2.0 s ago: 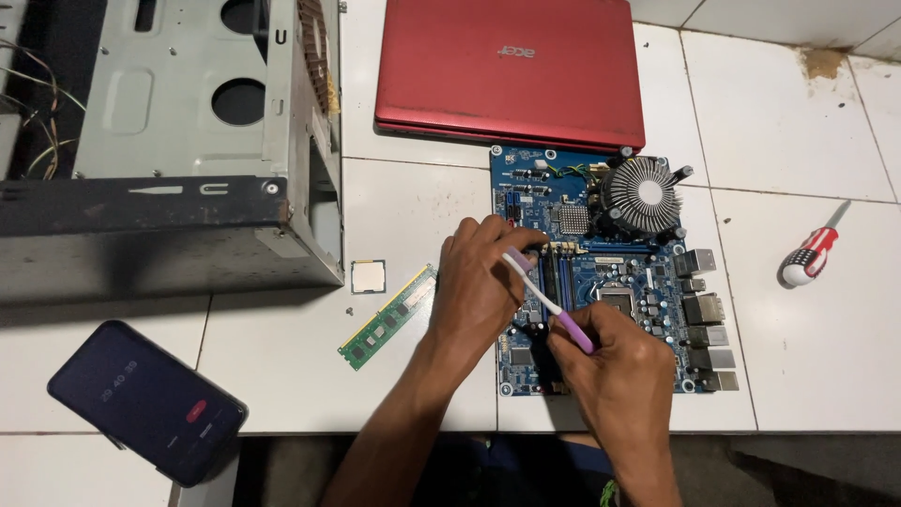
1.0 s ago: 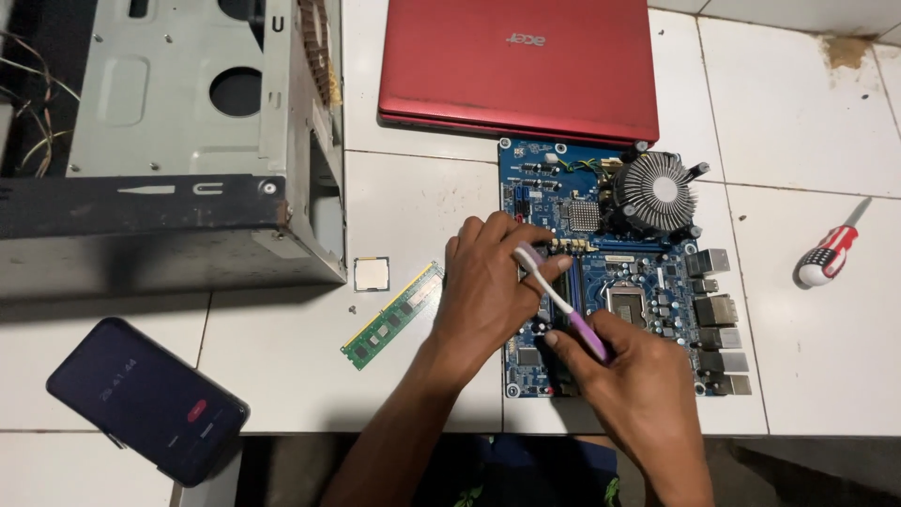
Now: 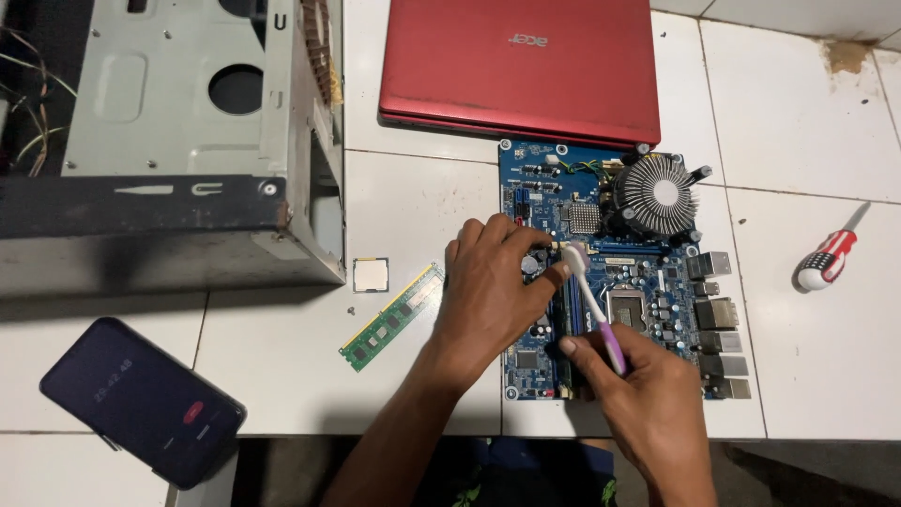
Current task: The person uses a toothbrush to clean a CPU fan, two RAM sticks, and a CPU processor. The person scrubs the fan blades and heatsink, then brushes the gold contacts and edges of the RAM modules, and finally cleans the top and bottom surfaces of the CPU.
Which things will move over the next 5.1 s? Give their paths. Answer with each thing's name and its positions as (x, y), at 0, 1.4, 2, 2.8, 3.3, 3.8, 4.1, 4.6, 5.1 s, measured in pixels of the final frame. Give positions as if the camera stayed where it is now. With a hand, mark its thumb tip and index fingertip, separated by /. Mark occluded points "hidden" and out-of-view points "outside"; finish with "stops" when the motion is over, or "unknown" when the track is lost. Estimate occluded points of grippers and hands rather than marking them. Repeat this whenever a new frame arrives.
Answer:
purple and white toothbrush: (598, 314) (680, 387) (655, 380) (686, 372) (690, 339) (663, 346) (658, 356) (696, 339) (679, 345)
green RAM stick: (393, 317) (436, 319) (581, 366) (614, 322) (632, 296) (641, 295) (629, 280) (647, 314) (647, 304)
green RAM stick: (565, 318) (629, 359) stops
left hand: (568, 266)/(550, 240) (420, 336)/(412, 324) (539, 332)/(575, 362) (640, 336)/(625, 305) (576, 319)/(594, 296) (595, 328)/(604, 296) (578, 323)/(591, 285) (602, 367)/(628, 330) (607, 348)/(584, 277)
right hand: (569, 345)/(578, 362) (672, 426)/(684, 388) (679, 426)/(672, 386) (640, 401)/(650, 362) (711, 396)/(709, 342) (686, 406)/(674, 356) (688, 406)/(689, 365) (709, 392)/(729, 348) (710, 391)/(719, 347)

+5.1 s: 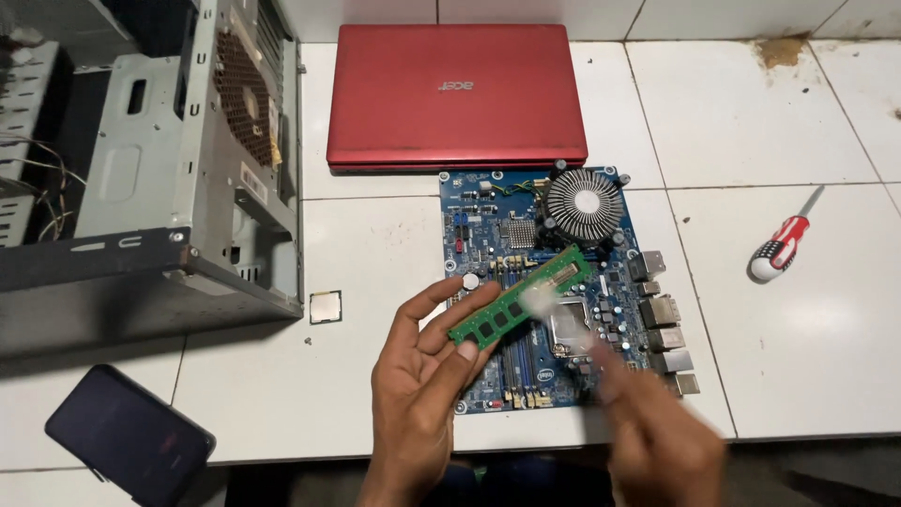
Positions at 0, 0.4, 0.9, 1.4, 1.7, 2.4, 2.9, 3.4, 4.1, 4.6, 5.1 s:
purple and white toothbrush: (580, 339) (712, 320) (612, 320) (542, 307) (537, 308) (544, 281) (537, 288) (559, 349) (563, 362) (635, 373) (627, 368)
green RAM stick: (520, 300) (525, 308) (552, 332) (506, 316) (499, 317) (493, 321) (495, 322) (497, 328) (495, 340) stops
square CPU processor: (325, 306) (325, 306) (325, 306) (325, 306) (325, 306) (325, 306) (325, 306) (325, 306) (325, 306) (352, 308) (380, 311)
left hand: (475, 342)/(463, 283) (472, 345)/(469, 304) (461, 317)/(461, 295) (447, 293)/(476, 261) (445, 300)/(480, 265) (461, 302)/(485, 269) (487, 302)/(486, 270) (508, 270)/(485, 235) (511, 280)/(493, 262) (327, 321)/(338, 262) (379, 316)/(386, 296)
right hand: (617, 381)/(609, 336) (678, 359)/(697, 335) (555, 347)/(558, 339) (520, 334)/(520, 326) (519, 333)/(519, 331) (509, 314)/(511, 325) (507, 315)/(515, 322) (516, 372)/(521, 358) (517, 382)/(524, 385) (625, 400)/(628, 373) (613, 398)/(621, 355)

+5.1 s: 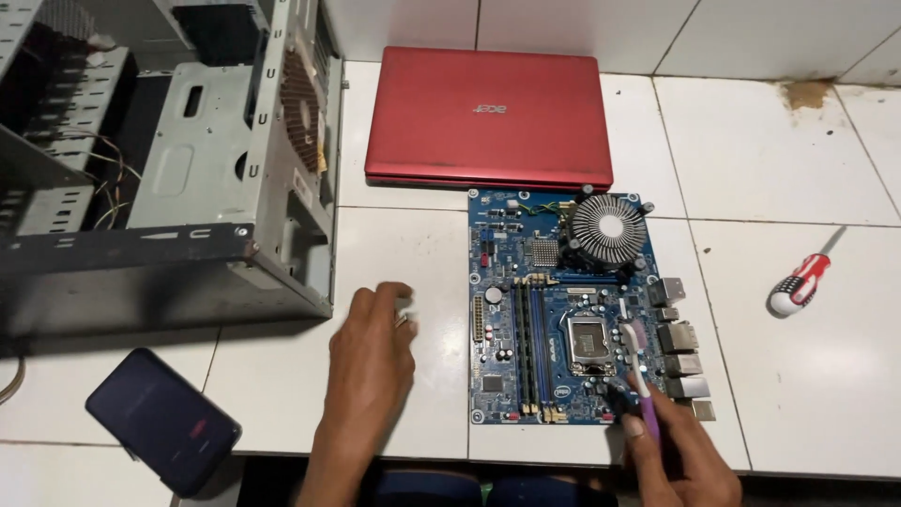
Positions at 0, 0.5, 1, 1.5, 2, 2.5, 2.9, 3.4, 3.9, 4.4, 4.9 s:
purple and white toothbrush: (643, 390) (562, 376) (542, 306) (556, 309) (572, 465) (547, 388) (596, 376) (530, 405) (558, 399) stops
square CPU processor: (405, 318) (504, 333) (462, 321) (434, 307) (451, 305) (501, 340) (468, 332) (476, 336) (485, 350) (501, 349) (489, 345)
left hand: (405, 323)/(413, 304) (492, 345)/(510, 299) (449, 331)/(466, 287) (423, 320)/(436, 278) (436, 316)/(456, 277) (484, 341)/(510, 304) (454, 332)/(473, 324) (471, 346)/(489, 295) (470, 353)/(510, 305) (488, 347)/(529, 309) (478, 347)/(523, 306)
right hand: (628, 419)/(637, 377) (573, 422)/(569, 392) (564, 331)/(566, 318) (570, 339)/(574, 323) (605, 492)/(589, 465) (565, 403)/(592, 431) (614, 423)/(618, 411) (558, 416)/(570, 464) (576, 455)/(555, 389) (571, 409)/(570, 456) (564, 427)/(566, 419)

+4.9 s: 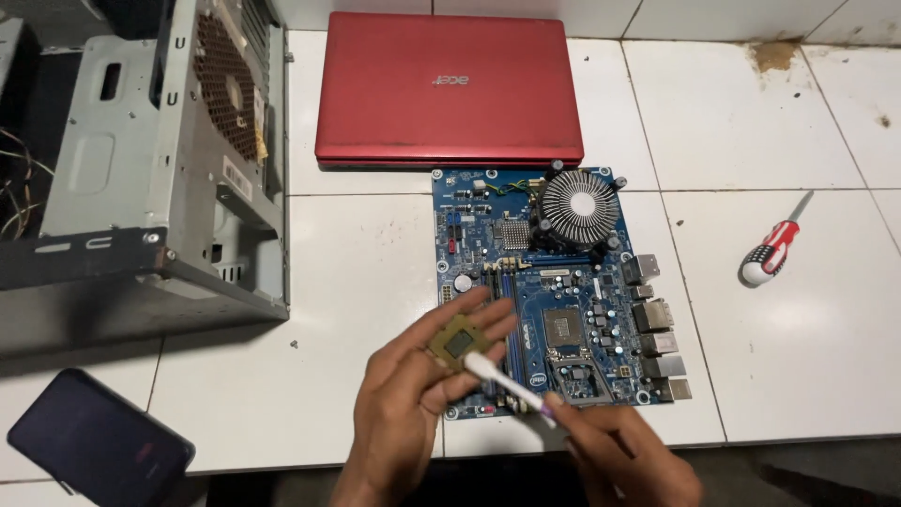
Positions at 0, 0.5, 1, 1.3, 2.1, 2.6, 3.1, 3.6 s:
purple and white toothbrush: (529, 397) (560, 387) (522, 377) (513, 380) (525, 396) (541, 384) (528, 380) (528, 375)
square CPU processor: (459, 342) (472, 345) (485, 340) (498, 347) (482, 353) (475, 343) (478, 336) (486, 338)
left hand: (446, 348)/(495, 298) (462, 355)/(510, 309) (486, 351)/(500, 319) (480, 356)/(507, 318) (458, 341)/(470, 335) (450, 338)/(484, 310) (456, 334)/(492, 288) (449, 348)/(495, 290)
right hand: (543, 424)/(545, 416) (611, 433)/(580, 390) (546, 427)/(536, 386) (541, 426)/(525, 394) (553, 440)/(537, 403) (560, 440)/(546, 396) (541, 412)/(554, 444) (536, 408)/(559, 437)

